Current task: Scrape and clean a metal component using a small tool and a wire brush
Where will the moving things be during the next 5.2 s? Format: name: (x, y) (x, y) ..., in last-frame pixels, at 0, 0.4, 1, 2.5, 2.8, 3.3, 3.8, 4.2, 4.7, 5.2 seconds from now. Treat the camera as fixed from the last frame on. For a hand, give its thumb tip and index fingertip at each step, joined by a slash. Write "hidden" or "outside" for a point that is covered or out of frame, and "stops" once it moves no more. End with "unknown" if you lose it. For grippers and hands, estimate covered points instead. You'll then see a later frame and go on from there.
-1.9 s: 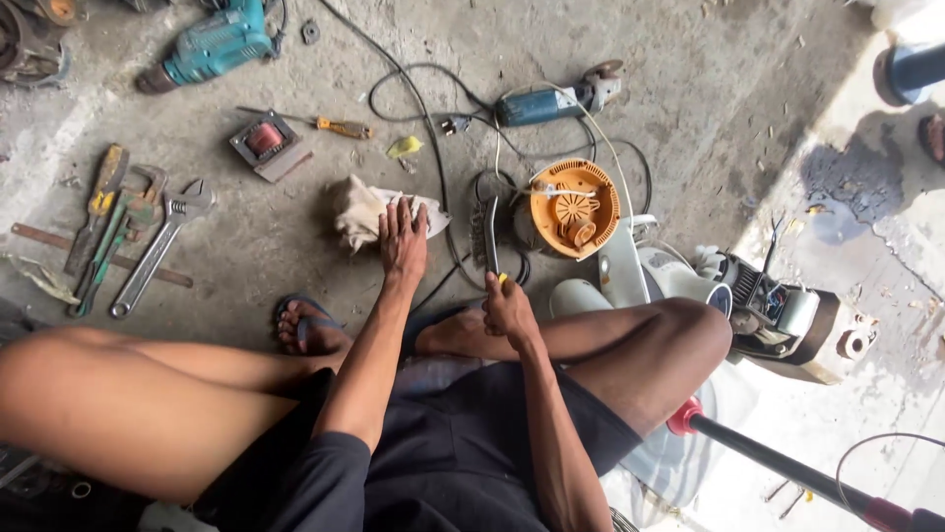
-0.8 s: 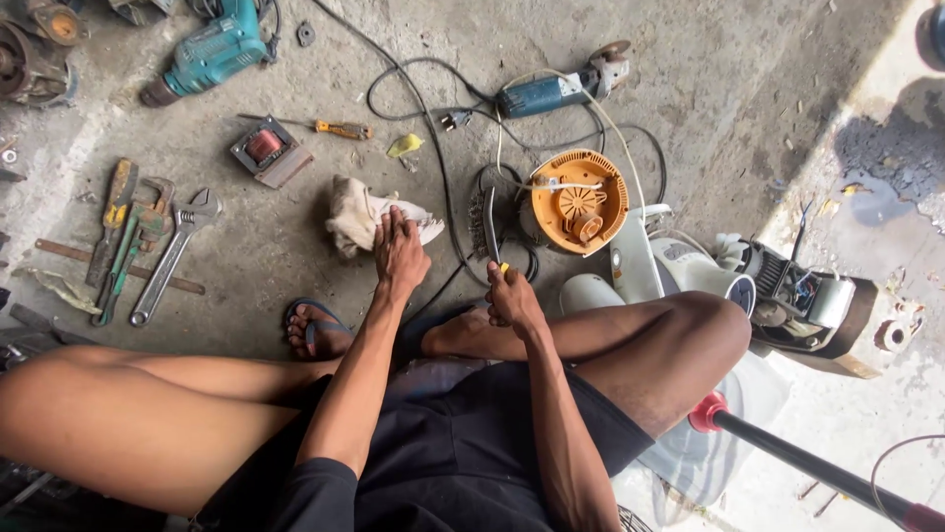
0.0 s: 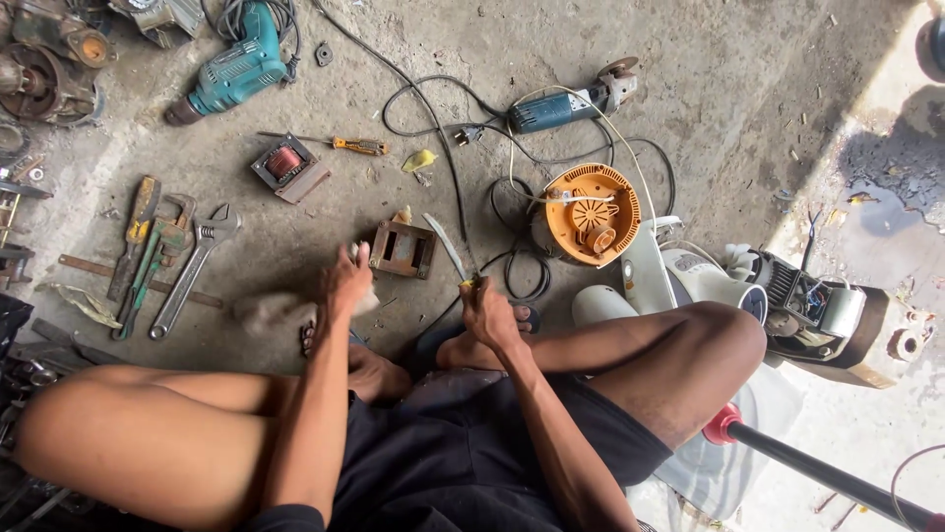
wire brush with yellow and black handle: (452, 254) (428, 254) (425, 233) (426, 214) (436, 260) (441, 251) (432, 245) (424, 214) (428, 217) (448, 255)
dirty beige rag: (288, 310) (335, 324) (332, 324) (337, 322) (333, 327) stops
left hand: (374, 246)/(353, 251) (398, 267)/(368, 257) (400, 267)/(373, 258) (401, 265)/(380, 260) stops
right hand: (466, 286)/(477, 295) (445, 275)/(448, 298) (433, 261)/(432, 289) (443, 243)/(437, 278) (457, 282)/(454, 318) (451, 272)/(457, 305) (438, 281)/(456, 299) (438, 232)/(438, 261) (444, 252)/(446, 274) (462, 275)/(466, 302)

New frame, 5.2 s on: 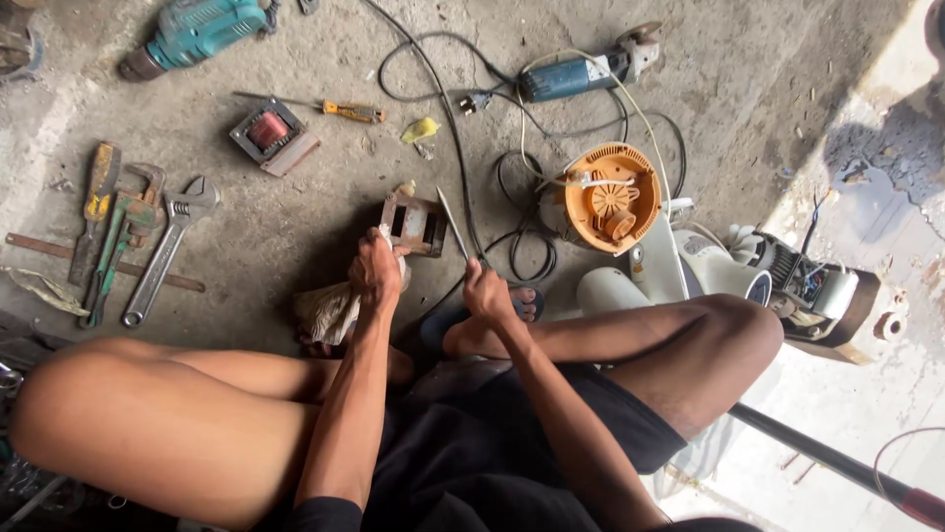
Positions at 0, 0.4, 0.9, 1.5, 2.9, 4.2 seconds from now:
wire brush with yellow and black handle: (456, 232) (453, 266) (446, 243) (451, 250) (455, 230) (440, 212)
left hand: (403, 244)/(378, 241) (402, 250)/(378, 246) (400, 246)/(376, 243) (404, 246)/(379, 241) (410, 244)/(382, 216) (407, 242)/(378, 217)
right hand: (472, 255)/(473, 281) (476, 304)/(482, 293) (464, 269)/(467, 302) (471, 280)/(476, 286) (483, 260)/(493, 257) (463, 241)/(476, 222)

